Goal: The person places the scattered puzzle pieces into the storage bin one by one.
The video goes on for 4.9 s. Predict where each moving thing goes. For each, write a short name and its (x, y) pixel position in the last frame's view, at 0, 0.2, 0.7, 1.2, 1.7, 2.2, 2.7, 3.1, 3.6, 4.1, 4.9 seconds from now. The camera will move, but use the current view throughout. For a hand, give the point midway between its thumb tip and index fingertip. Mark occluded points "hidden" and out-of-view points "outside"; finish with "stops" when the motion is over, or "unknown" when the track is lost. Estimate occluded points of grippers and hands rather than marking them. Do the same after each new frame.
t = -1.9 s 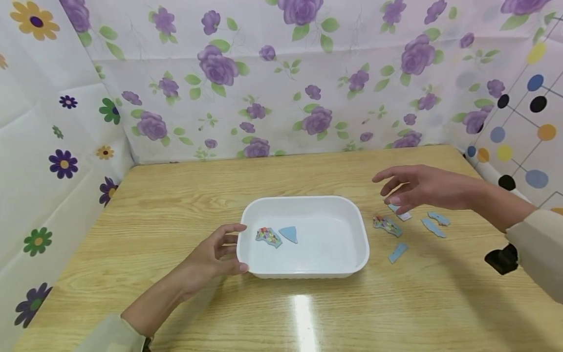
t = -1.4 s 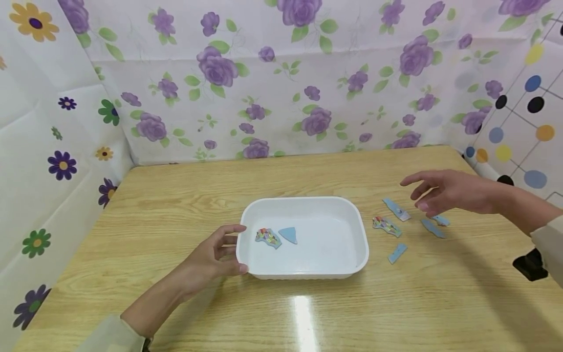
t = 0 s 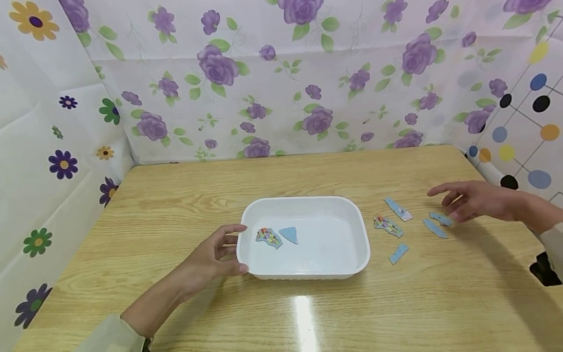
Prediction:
small notched light blue puzzle piece: (441, 219) (441, 219) (441, 219) (441, 219) (439, 219) (440, 220) (441, 221) (442, 220) (440, 216) (447, 205) (439, 187)
right hand: (430, 206) (430, 210) (431, 218) (430, 219) (428, 217) (429, 220) (432, 221) (433, 220) (432, 215) (439, 206) (432, 188)

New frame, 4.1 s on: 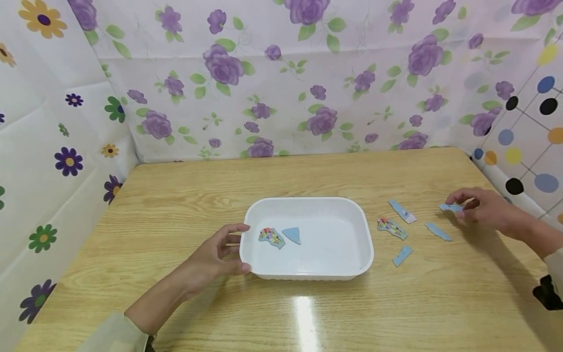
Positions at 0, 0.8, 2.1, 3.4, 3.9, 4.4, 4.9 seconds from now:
small notched light blue puzzle piece: (451, 207) (444, 189) (397, 174) (352, 192) (336, 200) (324, 209) (314, 219)
right hand: (444, 208) (437, 190) (392, 174) (348, 193) (334, 202) (322, 210) (313, 220)

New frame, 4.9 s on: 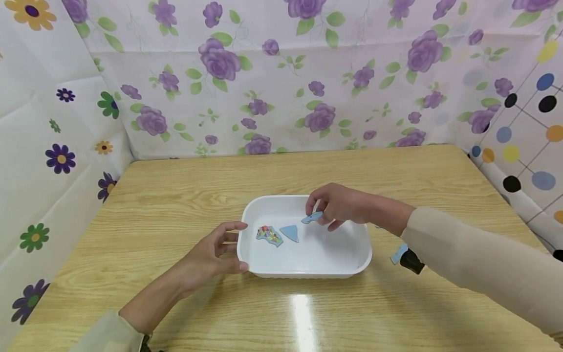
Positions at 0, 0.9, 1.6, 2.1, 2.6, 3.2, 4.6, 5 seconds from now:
small notched light blue puzzle piece: (312, 217) (312, 234) stops
right hand: (311, 218) (310, 216) (318, 209) (321, 205) (337, 199) (360, 193) (419, 207) (424, 218)

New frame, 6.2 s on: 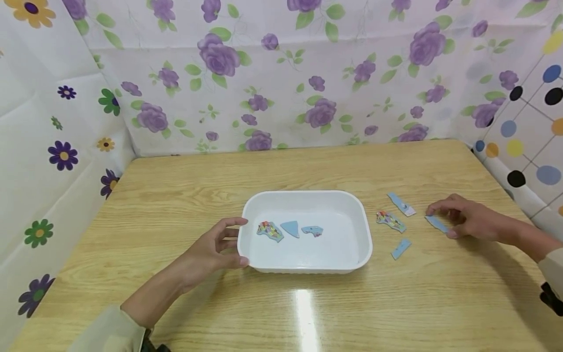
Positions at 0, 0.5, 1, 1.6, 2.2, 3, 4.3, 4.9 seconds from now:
narrow plain light blue puzzle piece: (438, 224) (445, 232) (446, 233) (444, 230) (442, 228) (437, 223) (441, 216) (432, 205)
right hand: (428, 223) (429, 224) (435, 230) (435, 228) (434, 226) (430, 220) (434, 214) (426, 202)

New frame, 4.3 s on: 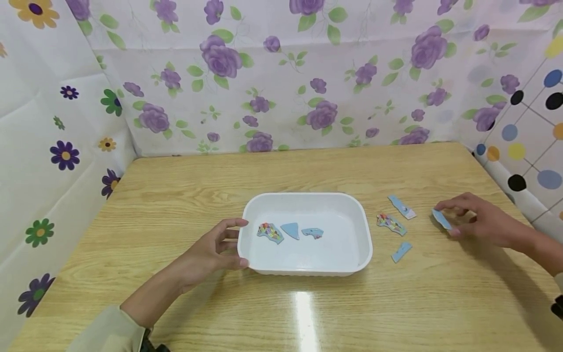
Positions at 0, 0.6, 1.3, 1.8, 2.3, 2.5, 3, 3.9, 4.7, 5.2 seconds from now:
narrow plain light blue puzzle piece: (442, 219) (433, 208) (420, 189) (394, 189) (381, 188) (370, 193) (354, 202) (335, 227) stops
right hand: (434, 217) (426, 205) (414, 188) (388, 188) (373, 189) (364, 194) (349, 203) (334, 209) (345, 200) (359, 189)

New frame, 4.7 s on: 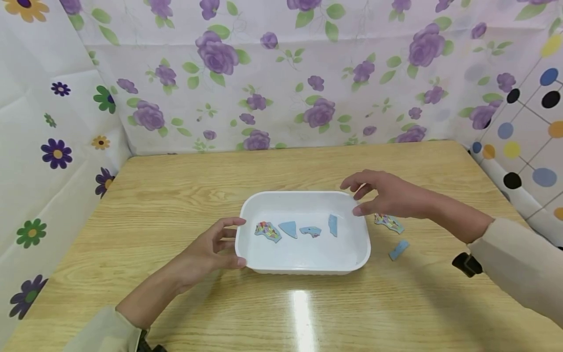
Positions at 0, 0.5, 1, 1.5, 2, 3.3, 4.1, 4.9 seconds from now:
right hand: (343, 199) (357, 188) (384, 182) (389, 184) (391, 187) (392, 206) (392, 205) (396, 197)

